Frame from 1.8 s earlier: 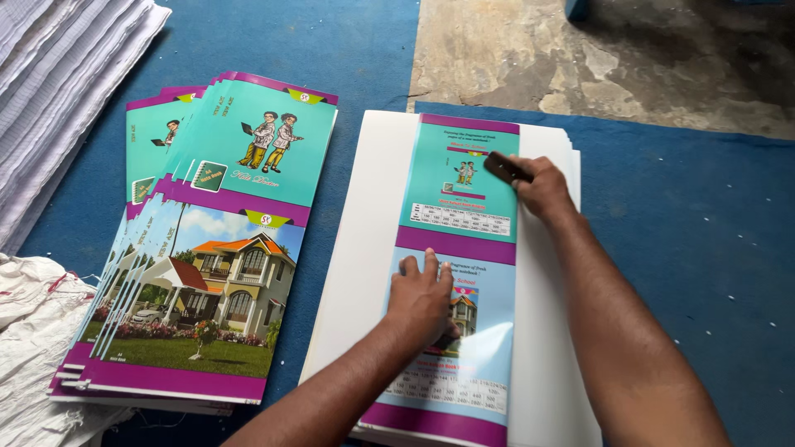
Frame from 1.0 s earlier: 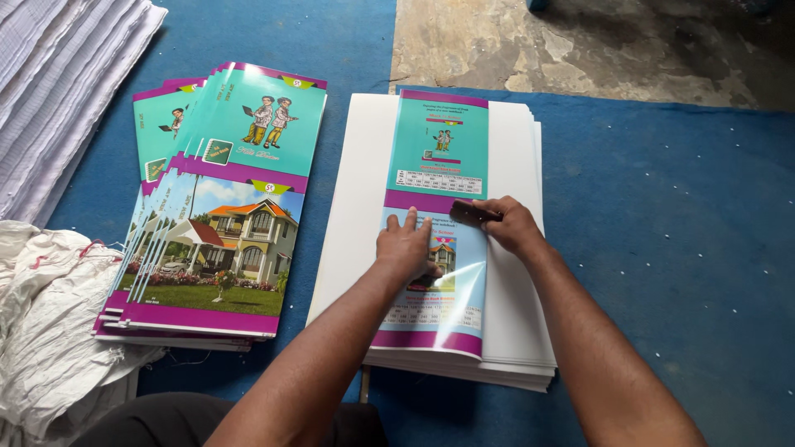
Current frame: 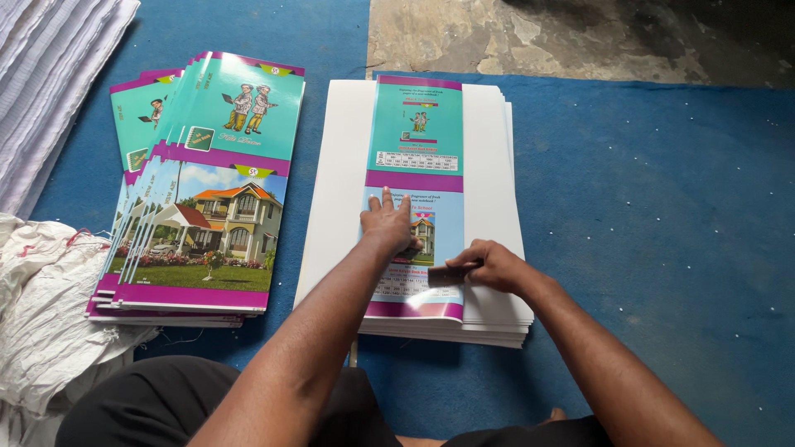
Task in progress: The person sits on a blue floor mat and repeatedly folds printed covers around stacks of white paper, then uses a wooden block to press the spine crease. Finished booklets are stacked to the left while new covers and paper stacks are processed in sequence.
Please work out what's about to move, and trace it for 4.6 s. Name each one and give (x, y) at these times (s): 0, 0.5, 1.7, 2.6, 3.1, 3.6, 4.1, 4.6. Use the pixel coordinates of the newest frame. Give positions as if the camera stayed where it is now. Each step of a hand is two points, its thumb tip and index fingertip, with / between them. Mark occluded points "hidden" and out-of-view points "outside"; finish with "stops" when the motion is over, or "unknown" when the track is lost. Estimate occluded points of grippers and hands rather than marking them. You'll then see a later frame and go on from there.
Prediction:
dark wooden block: (452, 273) (457, 312) hidden (579, 292) stops
printed teal and purple cover sheet: (415, 189) (415, 192) (395, 187) (306, 141) (247, 159) (249, 173) (245, 162) (245, 162)
printed teal and purple cover sheet: (342, 196) (342, 196) (342, 196) (342, 196) (342, 196) (424, 202) (429, 190) (450, 199)
left hand: (423, 250)/(407, 192) (418, 247)/(408, 207) (426, 253)/(412, 215) (263, 166)/(269, 142) (183, 198)/(193, 178) (197, 214)/(190, 192) (310, 217)/(302, 230) (348, 251)/(341, 237)
right hand: (467, 279)/(448, 265) (473, 313)/(450, 301) (546, 253)/(557, 235) (507, 264)/(530, 265) (504, 262)/(526, 262) (508, 257)/(535, 246) (523, 244)/(531, 236) (544, 249)/(561, 226)

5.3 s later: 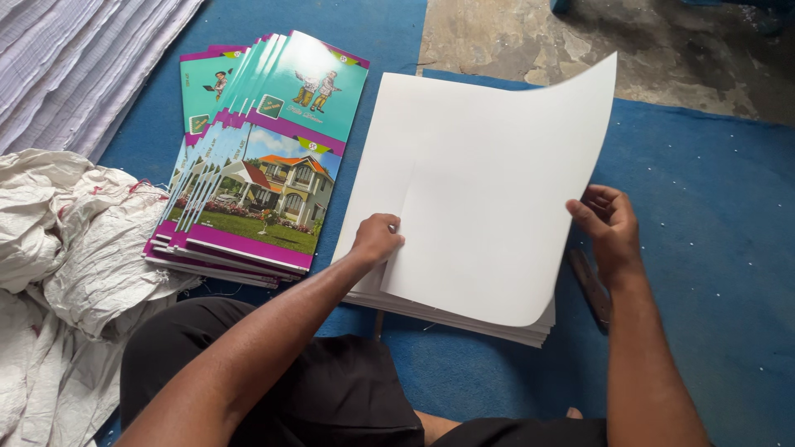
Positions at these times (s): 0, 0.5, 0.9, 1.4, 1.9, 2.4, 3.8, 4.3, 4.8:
printed teal and purple cover sheet: (491, 199) (494, 200) (495, 171) (471, 162) (466, 160) (469, 167) (468, 177) (466, 180) (460, 173)
left hand: (402, 240)/(398, 224) (399, 239)/(398, 238) (401, 234)/(411, 221) (423, 197)/(418, 203) (422, 199)/(415, 207) (418, 209)/(397, 195) (441, 223)/(433, 201) (439, 223)/(462, 184) (441, 219)/(457, 186)
right hand: (566, 204)/(590, 187) (521, 204)/(532, 168) (467, 214)/(481, 176) (427, 217)/(437, 182) (458, 184)/(482, 149) (451, 192)/(477, 157) (449, 199)/(472, 168) (462, 192)/(480, 159) (459, 192)/(476, 165)

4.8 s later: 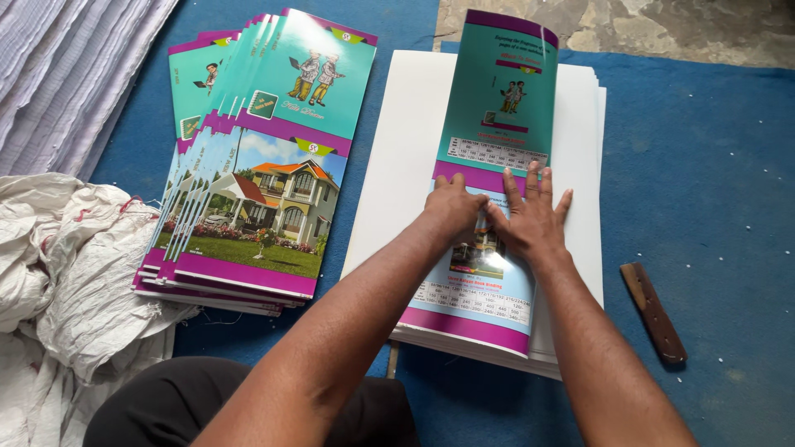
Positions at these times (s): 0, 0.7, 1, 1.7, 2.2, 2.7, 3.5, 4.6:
dark wooden block: (653, 314) (653, 314) (653, 314) (611, 220) (531, 227) (528, 173) (536, 104) (529, 123)
left hand: (468, 238)/(486, 200) (480, 254)/(480, 203) (479, 251)/(480, 195) (478, 252)/(479, 195) (475, 253)/(477, 200) stops
right hand: (489, 206)/(507, 173) (584, 230)/(578, 209) (631, 277)/(651, 250) (616, 232)/(609, 215) (539, 241)/(524, 215) (538, 191)/(525, 168) (547, 122)/(541, 97) (537, 143)/(533, 119)

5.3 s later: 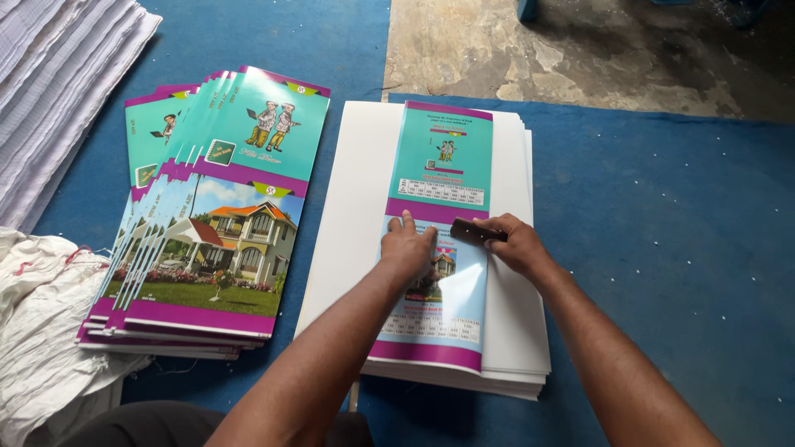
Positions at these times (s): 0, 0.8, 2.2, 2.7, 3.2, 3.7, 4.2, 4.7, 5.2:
dark wooden block: (477, 233) (476, 337) (596, 355) (610, 370) (626, 389) stops
printed teal and purple cover sheet: (437, 219) (436, 224) (433, 232) (422, 221) (393, 191) (319, 180) (259, 190) (254, 192) (260, 199)
printed teal and purple cover sheet: (354, 223) (354, 223) (354, 223) (354, 223) (354, 223) (354, 223) (354, 223) (354, 223) (440, 232)
left hand: (437, 281)/(435, 229) (437, 281)/(434, 228) (476, 308)/(444, 251) (450, 276)/(451, 274) (383, 217)/(382, 218) (265, 198)/(270, 197) (190, 218)/(196, 198) (186, 235)/(169, 210) (221, 229)/(208, 202)
right hand: (488, 245)/(476, 223) (483, 331)/(468, 319) (580, 335)/(578, 312) (559, 308)/(575, 291) (525, 320)/(541, 310) (527, 320)/(540, 313) (521, 314)/(543, 305) (518, 312)/(548, 307) (524, 305)/(552, 291)

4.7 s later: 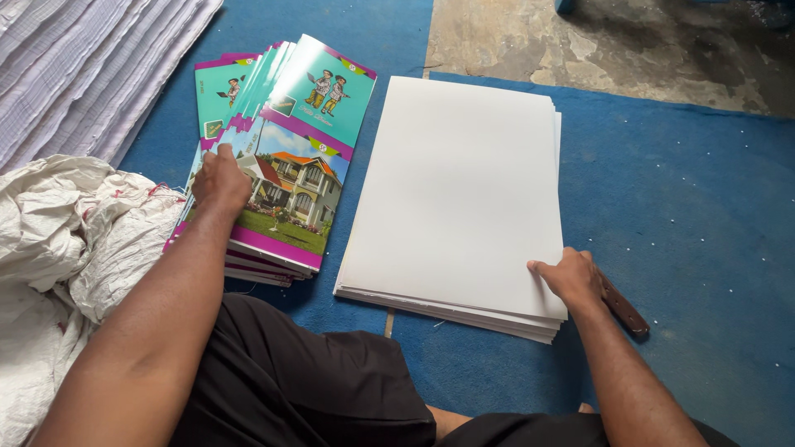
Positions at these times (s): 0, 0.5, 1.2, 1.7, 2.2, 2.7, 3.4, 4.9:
printed teal and purple cover sheet: (457, 192) (461, 192) (473, 187) (481, 196) (501, 193) (503, 193) (508, 169) (472, 165)
left hand: (240, 176)/(227, 154) (270, 173)/(260, 149) (372, 204)/(364, 209) (389, 218)/(377, 221) (408, 228)/(397, 200) (422, 231)/(403, 199) (429, 212)/(426, 206) (427, 204)/(412, 210)
right hand: (529, 265)/(557, 264) (536, 254)/(562, 245) (557, 245)/(569, 238) (578, 237)/(577, 239) (605, 218)/(607, 201) (580, 200)/(581, 173) (487, 215)/(484, 185) (462, 187)/(485, 155)

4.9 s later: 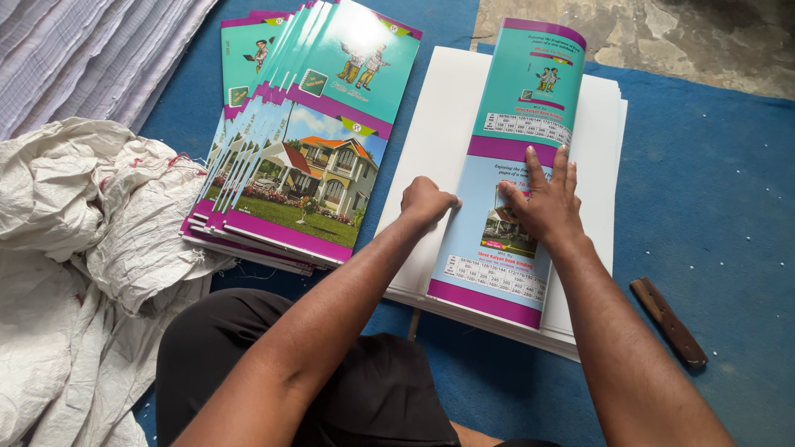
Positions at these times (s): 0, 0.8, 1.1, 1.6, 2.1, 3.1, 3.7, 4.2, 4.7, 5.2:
dark wooden block: (668, 323) (668, 323) (668, 323) (668, 323) (668, 323) (668, 323) (668, 323) (667, 307) (604, 204) (554, 200)
left hand: (459, 203)/(442, 209) (440, 204)/(436, 197) (440, 203)/(437, 197) (459, 208)/(462, 206) (486, 227)/(503, 175) (488, 239)/(490, 181) (491, 244)/(490, 177) stops
right hand: (500, 188)/(529, 152) (491, 192)/(522, 157) (491, 192)/(520, 158) (489, 195)/(518, 159) (509, 182)/(535, 147) (509, 191)/(525, 159) (621, 256)/(622, 234) (653, 320)/(658, 298) (596, 222)/(585, 197) (553, 225)/(540, 200)

